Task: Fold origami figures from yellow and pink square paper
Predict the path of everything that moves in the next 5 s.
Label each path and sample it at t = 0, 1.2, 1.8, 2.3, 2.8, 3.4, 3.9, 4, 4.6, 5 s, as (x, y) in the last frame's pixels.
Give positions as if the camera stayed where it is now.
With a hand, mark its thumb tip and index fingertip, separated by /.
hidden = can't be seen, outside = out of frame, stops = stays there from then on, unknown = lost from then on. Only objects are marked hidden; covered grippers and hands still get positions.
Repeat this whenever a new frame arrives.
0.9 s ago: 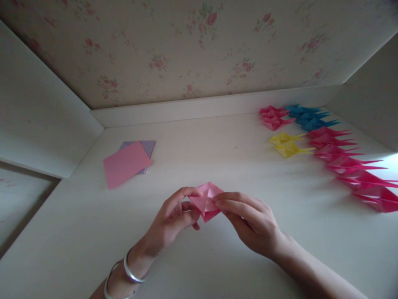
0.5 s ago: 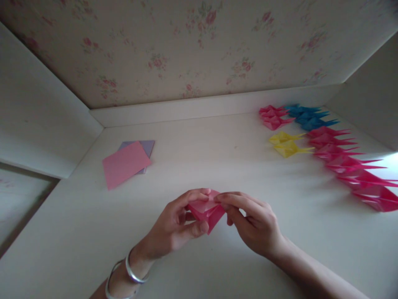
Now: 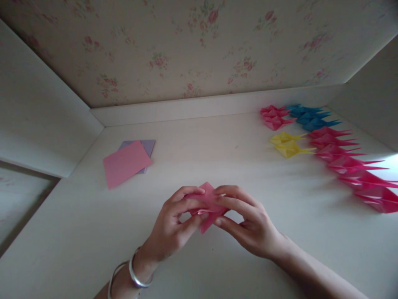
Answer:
pink folded origami paper: (206, 207) (203, 203) (206, 210) (207, 211) (207, 215) (212, 220) (214, 219) (213, 218) (210, 221) (201, 212)
left hand: (205, 215)/(213, 209) (206, 214)/(212, 209) (200, 206)/(206, 194) (203, 205)/(206, 193) (205, 207)/(212, 194) (207, 210)/(215, 192) (213, 210)/(216, 207) (215, 213)/(215, 215) (214, 212)/(209, 223) (206, 204)/(210, 207)
right hand: (216, 217)/(211, 206) (215, 215)/(207, 211) (216, 205)/(213, 208) (213, 205)/(208, 199) (211, 202)/(205, 203) (212, 197)/(206, 200) (214, 195)/(210, 204) (213, 197)/(209, 206) (211, 197)/(206, 206) (205, 208)/(203, 208)

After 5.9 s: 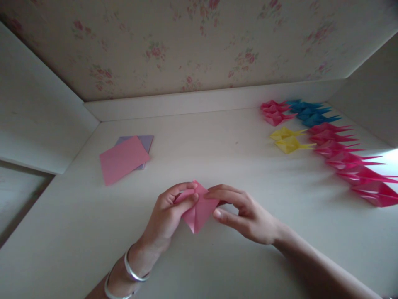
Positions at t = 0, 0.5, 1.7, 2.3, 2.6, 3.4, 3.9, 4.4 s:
pink folded origami paper: (197, 207) (204, 198) (210, 211) (211, 212) (210, 209) (213, 208) (215, 210) (217, 209)
left hand: (198, 194)/(196, 186) (204, 207)/(211, 208) (201, 210)/(210, 201) (202, 206)/(209, 203) (209, 210)/(213, 198) (211, 206)/(216, 203) (211, 208)/(218, 207) (205, 202)/(210, 204)
right hand: (213, 217)/(203, 200) (221, 196)/(214, 197) (224, 200)/(217, 198) (224, 202)/(217, 204) (218, 200)/(212, 195) (214, 200)/(210, 209) (214, 203)/(211, 205) (215, 201)/(214, 203)

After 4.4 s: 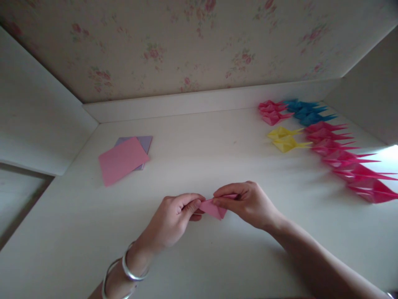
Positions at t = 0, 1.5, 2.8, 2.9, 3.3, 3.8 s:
pink folded origami paper: (215, 208) (209, 206) (200, 188) (199, 187) (200, 186) (202, 189)
left hand: (203, 201)/(208, 203) (213, 212)/(214, 218) (201, 192)/(201, 187) (204, 194)/(204, 186) (203, 193)/(199, 179) (200, 193)/(199, 175)
right hand: (213, 200)/(213, 201) (210, 205)/(206, 196) (215, 196)/(207, 190) (212, 199)/(204, 189) (208, 201)/(200, 191) (210, 198)/(204, 187)

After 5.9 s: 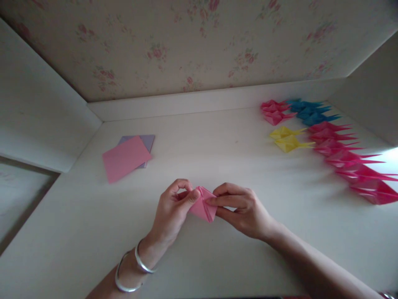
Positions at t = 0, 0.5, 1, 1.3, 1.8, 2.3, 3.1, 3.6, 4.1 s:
pink folded origami paper: (204, 204) (210, 203) (211, 202) (212, 199) (216, 201) (214, 197) (210, 198) (213, 197) (213, 196)
left hand: (200, 192)/(195, 194) (210, 220)/(213, 195) (205, 208)/(216, 198) (207, 204)/(212, 187) (208, 202)/(214, 191) (208, 198)/(210, 184) (201, 196)/(203, 189) (204, 197)/(206, 186) (206, 197)/(204, 181)
right hand: (212, 209)/(205, 206) (220, 210)/(212, 201) (216, 209)/(213, 207) (216, 200)/(216, 200) (218, 195)/(220, 199) (219, 191)/(218, 182) (218, 195)/(215, 194) (220, 190)/(214, 187) (218, 190)/(213, 188)

